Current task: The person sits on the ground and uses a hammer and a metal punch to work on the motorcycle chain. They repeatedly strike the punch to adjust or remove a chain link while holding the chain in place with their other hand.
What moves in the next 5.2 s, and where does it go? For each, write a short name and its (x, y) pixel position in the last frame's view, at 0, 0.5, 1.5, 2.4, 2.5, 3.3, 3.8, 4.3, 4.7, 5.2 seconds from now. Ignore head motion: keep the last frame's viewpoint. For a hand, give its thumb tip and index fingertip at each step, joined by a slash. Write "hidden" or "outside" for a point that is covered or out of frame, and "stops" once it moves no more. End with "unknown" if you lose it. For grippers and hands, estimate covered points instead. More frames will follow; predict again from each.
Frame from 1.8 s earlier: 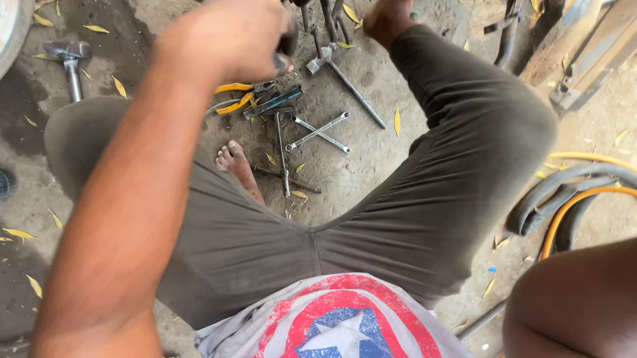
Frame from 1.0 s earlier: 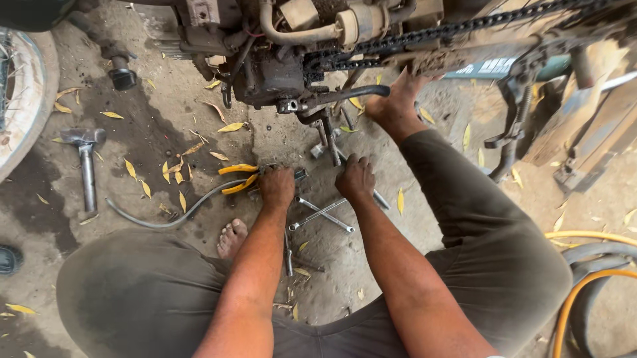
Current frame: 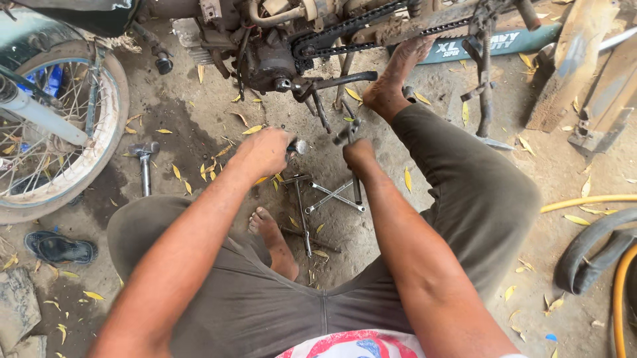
steel ball-peen hammer: (351, 145) (402, 115) (411, 125) (407, 127) (407, 126) (370, 139) (392, 158) (406, 160) (402, 161) (429, 184)
metal punch (chisel) with blue paint: (295, 147) (339, 104) (338, 88) (339, 86) (338, 84) (336, 77) (342, 85) (342, 99) (338, 87) (337, 81)
left hand: (282, 156)/(287, 149) (342, 117)/(354, 104) (347, 99)/(355, 88) (346, 93)/(356, 83) (350, 98)/(355, 87) (367, 85)/(363, 78) (344, 94)/(360, 81) (364, 108)/(357, 103) (362, 93)/(358, 82) (362, 80)/(355, 77)
right hand: (345, 146)/(346, 155) (385, 126)/(387, 133) (388, 128)/(394, 143) (383, 133)/(390, 148) (384, 134)/(391, 148) (350, 139)/(353, 153) (364, 146)/(361, 163) (381, 146)/(379, 165) (379, 146)/(377, 165) (396, 161)/(389, 180)

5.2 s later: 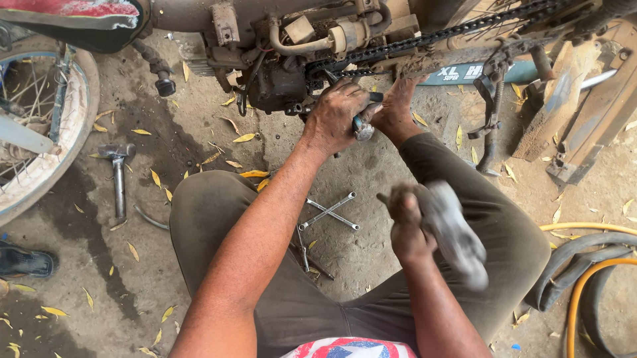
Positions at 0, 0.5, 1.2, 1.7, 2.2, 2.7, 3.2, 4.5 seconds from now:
steel ball-peen hammer: (438, 224) (402, 232) (412, 212) (420, 197) (412, 198) (411, 198) (408, 200) (414, 198)
left hand: (373, 106)/(366, 102) (370, 121)/(374, 105) (374, 120)/(365, 112) (380, 121)/(370, 111) (381, 118)/(365, 109) (381, 119)/(366, 107) (378, 114)/(365, 102) (373, 115)/(363, 111)
right hand: (409, 200)/(398, 215) (382, 201)/(375, 192) (380, 180)/(390, 173) (397, 177)/(392, 195) (385, 180)/(382, 199) (388, 178)/(382, 196) (385, 183)/(378, 198) (391, 178)/(383, 197)

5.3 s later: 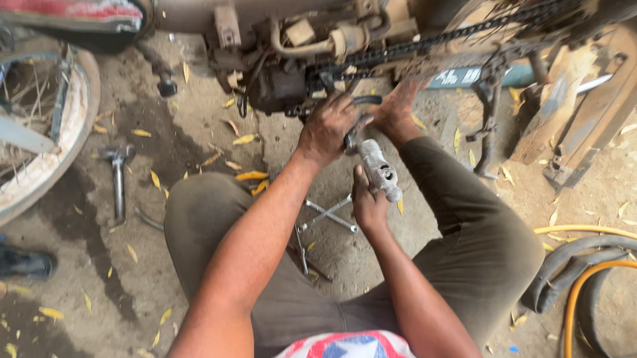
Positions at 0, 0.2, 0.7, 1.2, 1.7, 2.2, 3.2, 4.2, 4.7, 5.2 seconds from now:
steel ball-peen hammer: (378, 174) (394, 193) (386, 190) (370, 179) (407, 215) (387, 190) (385, 183) (362, 177) (410, 177) (407, 177)
left hand: (363, 119)/(357, 112) (352, 124)/(355, 112) (361, 123)/(352, 114) (359, 123)/(358, 113) (354, 125)/(351, 115) (347, 129)/(356, 122) (358, 118)/(354, 109) (351, 125)/(348, 118) (350, 136)/(355, 121) (350, 135)/(354, 115)
right hand: (358, 170)/(356, 186) (373, 180)/(367, 196) (366, 178)/(362, 198) (359, 177)/(360, 176) (379, 186)/(372, 200) (368, 183)/(368, 202) (366, 179)/(363, 200) (359, 176)/(373, 174) (388, 165)/(387, 187) (383, 168)/(384, 190)

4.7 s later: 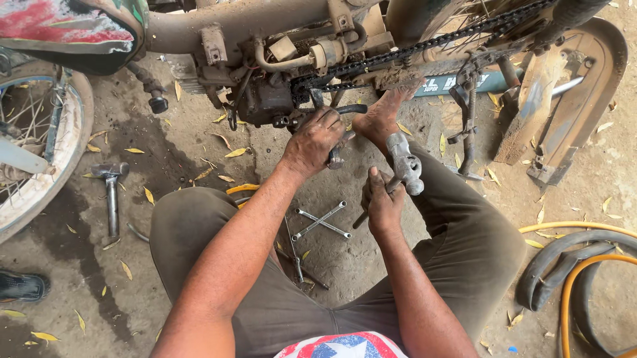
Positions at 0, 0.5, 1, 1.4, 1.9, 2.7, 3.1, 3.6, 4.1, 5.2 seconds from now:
steel ball-peen hammer: (396, 179) (393, 179) (391, 179) (389, 178) (380, 181) (261, 246) (244, 215) (261, 220) (267, 176) (253, 225)
metal punch (chisel) with blue paint: (327, 129) (328, 127) (316, 128) (278, 117) (287, 117) (280, 108) (297, 116) (285, 111) (291, 109) (290, 115)
left hand: (336, 142)/(340, 128) (337, 141)/(339, 122) (335, 113)/(321, 104) (291, 99)/(289, 104) (300, 103)/(295, 100) (302, 101)/(298, 95) (314, 111)/(309, 103) (302, 104)/(298, 97) (307, 100)/(301, 95) (308, 104)/(302, 99)
right hand: (374, 169)/(374, 190) (369, 171)/(372, 193) (369, 173)/(369, 191) (366, 173)/(364, 191) (358, 179)/(358, 192) (276, 255)/(292, 238) (252, 231)/(275, 226) (261, 237)/(283, 234) (261, 185)/(274, 184) (259, 252)/(284, 237)

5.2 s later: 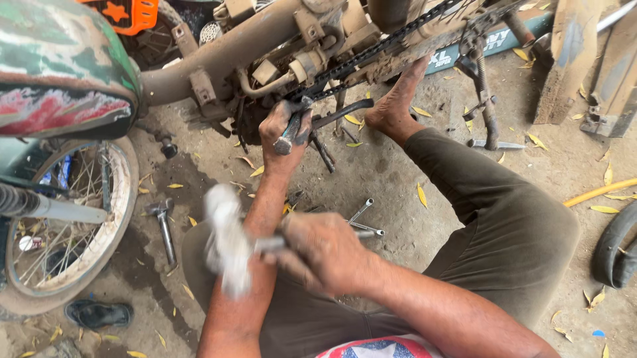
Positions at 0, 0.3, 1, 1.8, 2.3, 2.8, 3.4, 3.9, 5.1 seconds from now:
steel ball-peen hammer: (263, 244) (304, 199) (379, 173) (392, 174) (400, 189) (373, 164) (403, 223) (412, 206) (383, 226)
metal punch (chisel) with blue paint: (293, 126) (294, 131) (313, 132) (332, 126) (337, 111) (326, 127) (324, 136) (321, 132) (328, 127)
left hand: (307, 111)/(301, 107) (310, 112)/(302, 112) (328, 121)/(317, 116) (337, 117)/(325, 99) (348, 97)/(336, 89) (331, 118)/(327, 111) (334, 122)/(322, 118) (329, 121)/(317, 112) (334, 112)/(321, 109)
right hand: (273, 268)/(294, 250) (301, 209)/(322, 206) (373, 187)/(376, 203) (373, 194)/(379, 196) (353, 175)/(358, 176) (361, 173)/(368, 178) (371, 195)/(380, 198) (376, 190)/(383, 186) (358, 197)/(365, 201)

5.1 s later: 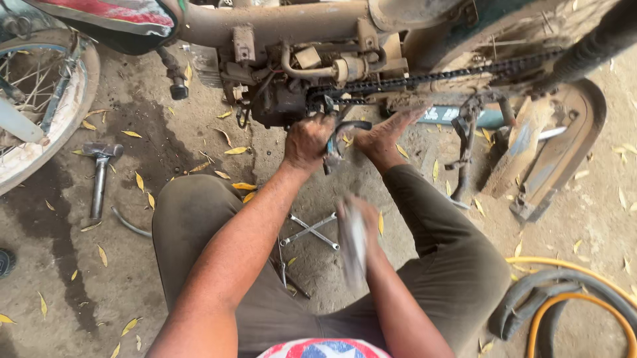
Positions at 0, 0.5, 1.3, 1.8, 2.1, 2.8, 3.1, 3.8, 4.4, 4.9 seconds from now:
steel ball-peen hammer: (352, 242) (378, 192) (359, 180) (372, 216) (343, 199) (364, 196) (363, 194) (355, 191) (360, 182) (370, 181)
metal punch (chisel) with blue paint: (330, 136) (334, 145) (332, 131) (331, 134) (327, 141) (321, 141) (325, 143) (316, 134) (309, 128) (309, 129)
left hand: (342, 125)/(330, 117) (340, 138)/(337, 124) (345, 118)/(332, 110) (344, 123)/(331, 117) (341, 130)/(331, 116) (338, 133)/(327, 122) (341, 131)/(329, 115) (331, 119)/(322, 118) (326, 116)/(322, 106) (329, 117)/(324, 110)
right hand: (338, 209)/(342, 214) (358, 188)/(355, 207) (347, 181)/(347, 192) (357, 203)/(361, 198) (344, 204)/(352, 207) (352, 194)/(354, 210) (350, 194)/(351, 210) (350, 194)/(348, 191) (347, 187)/(347, 201) (353, 184)/(350, 196)

